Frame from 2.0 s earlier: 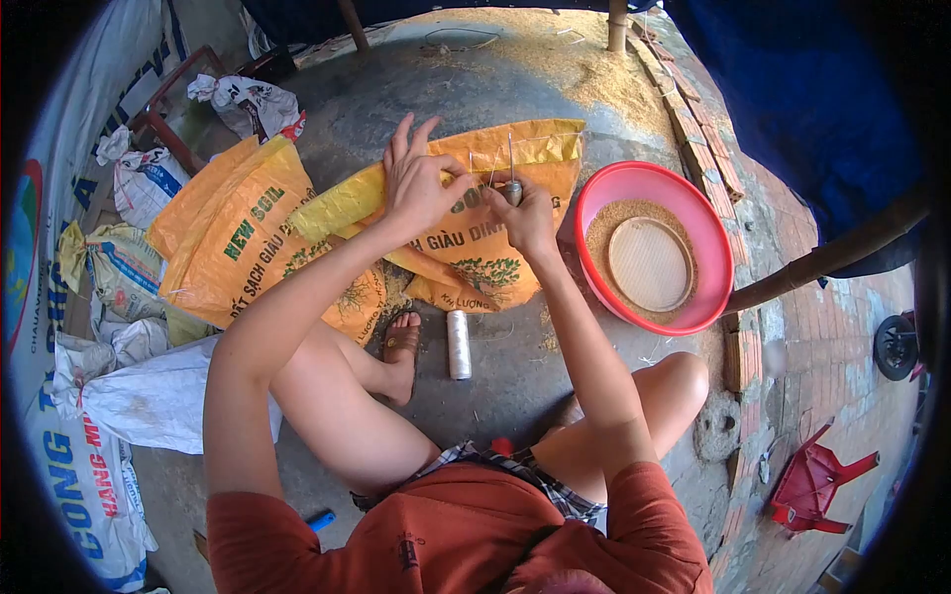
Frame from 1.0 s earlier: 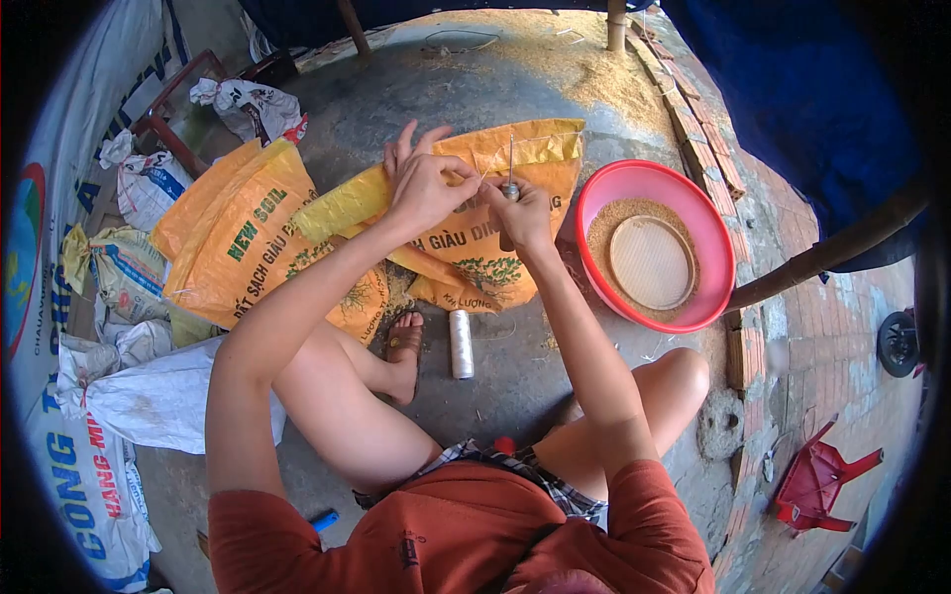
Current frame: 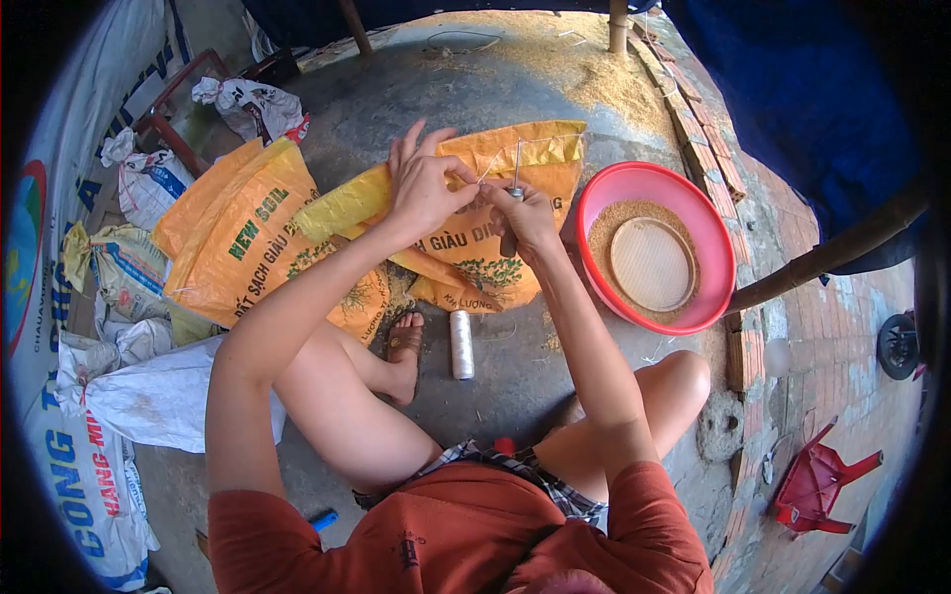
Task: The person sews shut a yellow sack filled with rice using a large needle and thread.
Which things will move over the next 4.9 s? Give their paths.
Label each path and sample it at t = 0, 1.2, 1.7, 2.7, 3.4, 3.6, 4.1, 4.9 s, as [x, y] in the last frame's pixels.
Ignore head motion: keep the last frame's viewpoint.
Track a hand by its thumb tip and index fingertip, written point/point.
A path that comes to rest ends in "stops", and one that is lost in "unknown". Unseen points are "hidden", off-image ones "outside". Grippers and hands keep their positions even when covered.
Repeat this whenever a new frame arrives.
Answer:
large needle with wooden handle: [514, 193] [532, 183] [521, 191] [489, 205] [524, 150] [540, 137] [542, 139] [591, 155]
white sewing thread: [483, 175] [412, 198] [454, 128] [408, 115] [417, 144] [418, 147] [410, 151] [422, 131]
left hand: [473, 189]/[464, 183] [254, 303]/[265, 288] [449, 94]/[452, 101] [351, 75]/[349, 94] [413, 141]/[400, 137] [418, 144]/[399, 154] [408, 145]/[396, 157] [417, 94]/[423, 106]
right hand: [488, 185]/[484, 190] [512, 174]/[522, 176] [505, 181]/[509, 193] [475, 207]/[486, 208] [514, 148]/[522, 116] [526, 141]/[538, 138] [527, 147]/[542, 144] [565, 138]/[570, 152]

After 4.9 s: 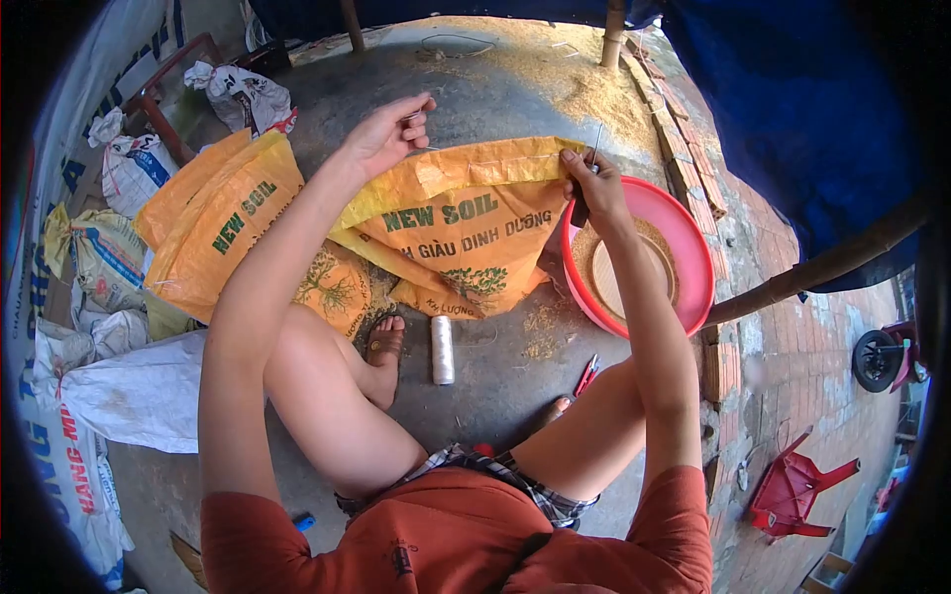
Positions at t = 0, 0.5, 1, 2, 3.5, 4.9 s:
yellow rice sack with folded top: [453, 229] [456, 221] [463, 222] [464, 220] [533, 233] [535, 228]
large needle with wooden handle: [588, 169] [588, 165] [591, 168] [610, 171] [696, 236] [578, 208]
white sewing thread: [426, 134] [450, 139] [460, 155] [407, 128] [585, 164] [585, 164]
left hand: [424, 96]/[429, 108] [469, 142]/[445, 140] [453, 158]/[444, 155] [355, 95]/[363, 103] [572, 166]/[567, 152] [571, 155]/[568, 144]
right hand: [565, 151]/[568, 165] [566, 143]/[569, 156] [569, 145]/[573, 158] [594, 145]/[594, 154] [691, 210]/[682, 215] [569, 212]/[565, 191]

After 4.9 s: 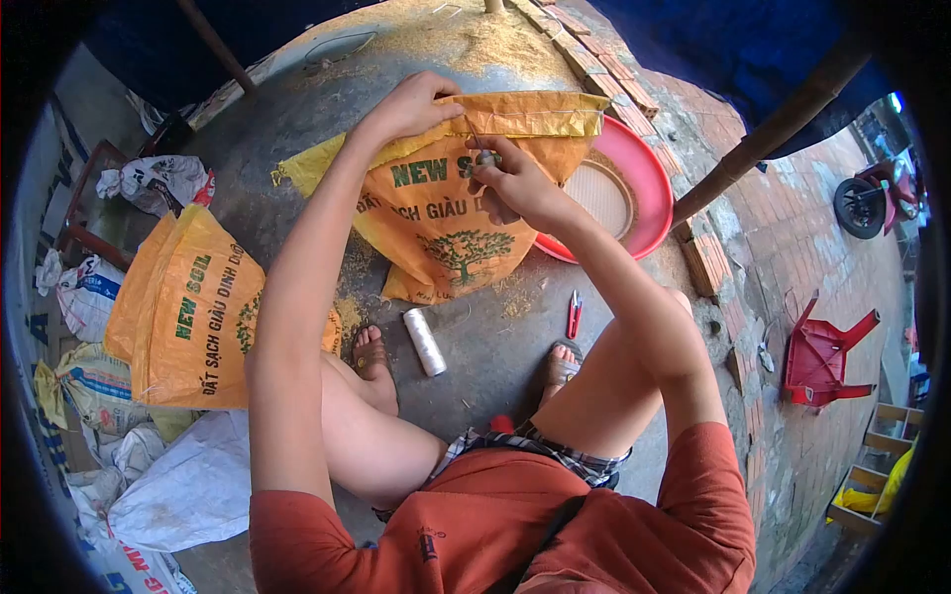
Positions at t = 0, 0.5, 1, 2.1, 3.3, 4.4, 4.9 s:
large needle with wooden handle: [486, 160] [483, 164] [493, 151] [479, 173] stops
white sewing thread: [475, 111] [475, 111] [485, 106] [455, 116] [453, 109] [433, 106] [450, 116]
left hand: [461, 111]/[455, 101] [462, 107]/[457, 96] [492, 104]/[483, 101] [449, 110]/[446, 114] [459, 105]/[452, 99] [398, 66]/[400, 80] [446, 103]/[439, 103]
right hand: [477, 168]/[467, 149] [482, 149]/[467, 146] [482, 147]/[479, 154] [463, 170]/[456, 173] [475, 167]/[454, 171] [481, 158]/[470, 165] [472, 161]/[467, 163]

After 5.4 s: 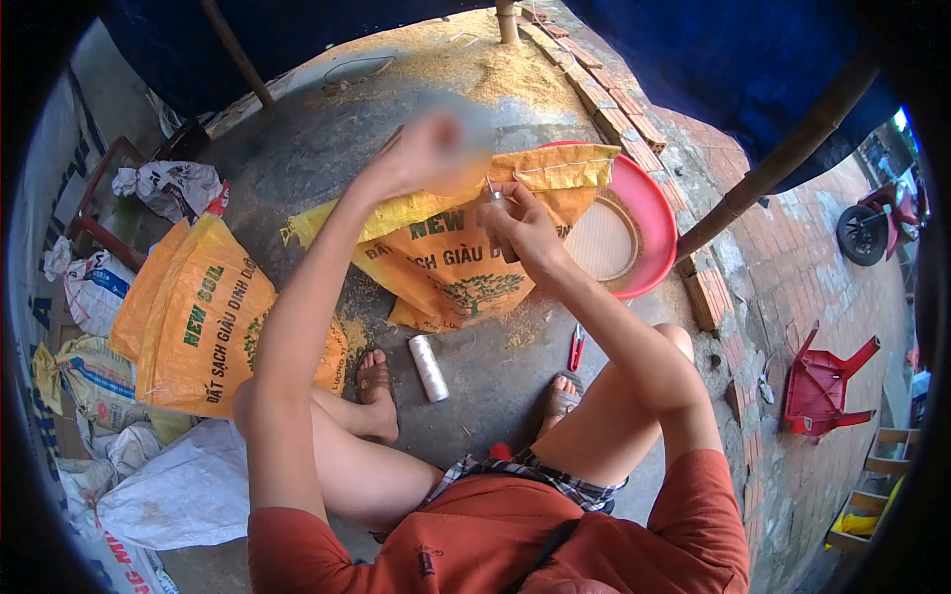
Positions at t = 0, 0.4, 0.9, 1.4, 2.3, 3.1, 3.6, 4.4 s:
large needle with wooden handle: [496, 199] [497, 205] [505, 216] [500, 212] [512, 226] [488, 186] [527, 166] [530, 168]
white sewing thread: [475, 157] hidden hidden hidden [481, 184] [454, 164] [444, 143] [405, 144]
left hand: [471, 176]/[457, 142] [476, 161]/[468, 147] [457, 164]/[449, 150] [472, 166]/[465, 151] [457, 163]/[452, 149] [470, 179]/[470, 174] [433, 123]/[437, 127] [328, 86]/[346, 76]
right hand: [485, 204]/[487, 196] [487, 206]/[492, 192] [507, 197]/[490, 202] [495, 214]/[497, 217] [509, 217]/[496, 220] [482, 191]/[487, 177] [510, 162]/[516, 151] [512, 167]/[521, 159]

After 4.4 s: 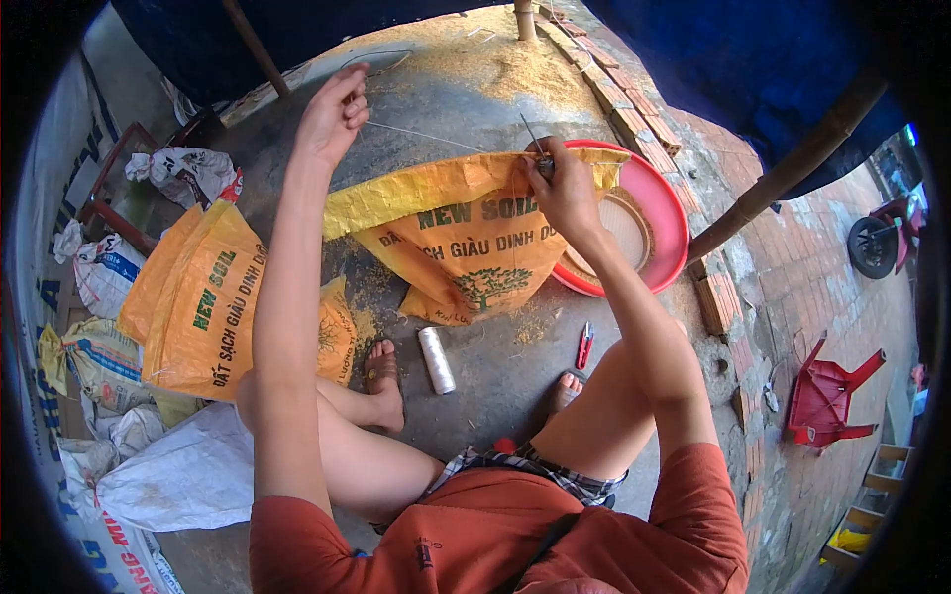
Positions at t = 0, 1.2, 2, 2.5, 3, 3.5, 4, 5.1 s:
large needle with wooden handle: [544, 163] [531, 176] [492, 208] [497, 200] [507, 186] [500, 199] [499, 199] [508, 199]
white sewing thread: [421, 135] [476, 151] [481, 160] [481, 160] [495, 155] [486, 148] [476, 142] [476, 153]
left hand: [346, 76]/[364, 67] [473, 165]/[468, 148] [465, 161]/[459, 158] [476, 156]/[473, 146] [506, 165]/[501, 151] [472, 147]/[479, 141] [463, 142]/[461, 135] [471, 161]/[470, 154]
right hand: [526, 162]/[535, 154] [516, 176]/[522, 160] [484, 215]/[477, 217] [485, 208]/[492, 202] [493, 181]/[492, 196] [485, 194]/[485, 207] [486, 187]/[479, 204] [493, 203]/[494, 205]

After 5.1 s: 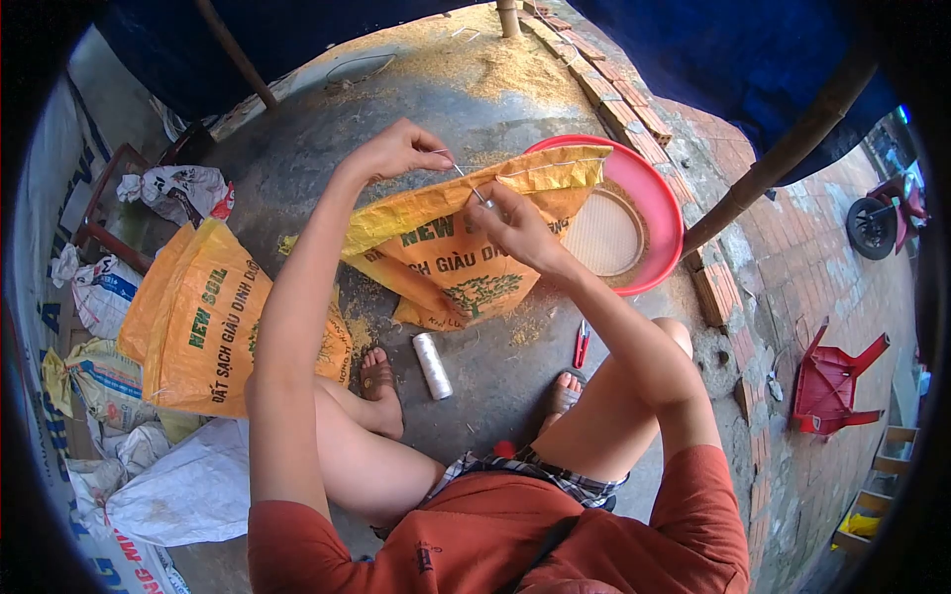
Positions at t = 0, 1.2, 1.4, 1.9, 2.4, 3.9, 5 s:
large needle with wooden handle: [487, 203] [481, 202] [479, 208] [486, 216] [498, 210] [519, 218] [498, 191]
white sewing thread: [450, 159] [465, 173] [458, 175] [469, 185] [466, 181] [396, 157] [432, 165]
left hand: [448, 167]/[448, 160] [460, 177]/[447, 163] [447, 164]/[432, 156] [459, 164]/[450, 150] [459, 158]/[453, 143] [344, 131]/[330, 134] [441, 171]/[431, 170]
right hand: [472, 209]/[474, 211] [472, 200]/[480, 184] [470, 205]/[470, 192] [471, 221]/[472, 219] [499, 189]/[482, 195] [513, 228]/[521, 220] [475, 195]/[483, 194]

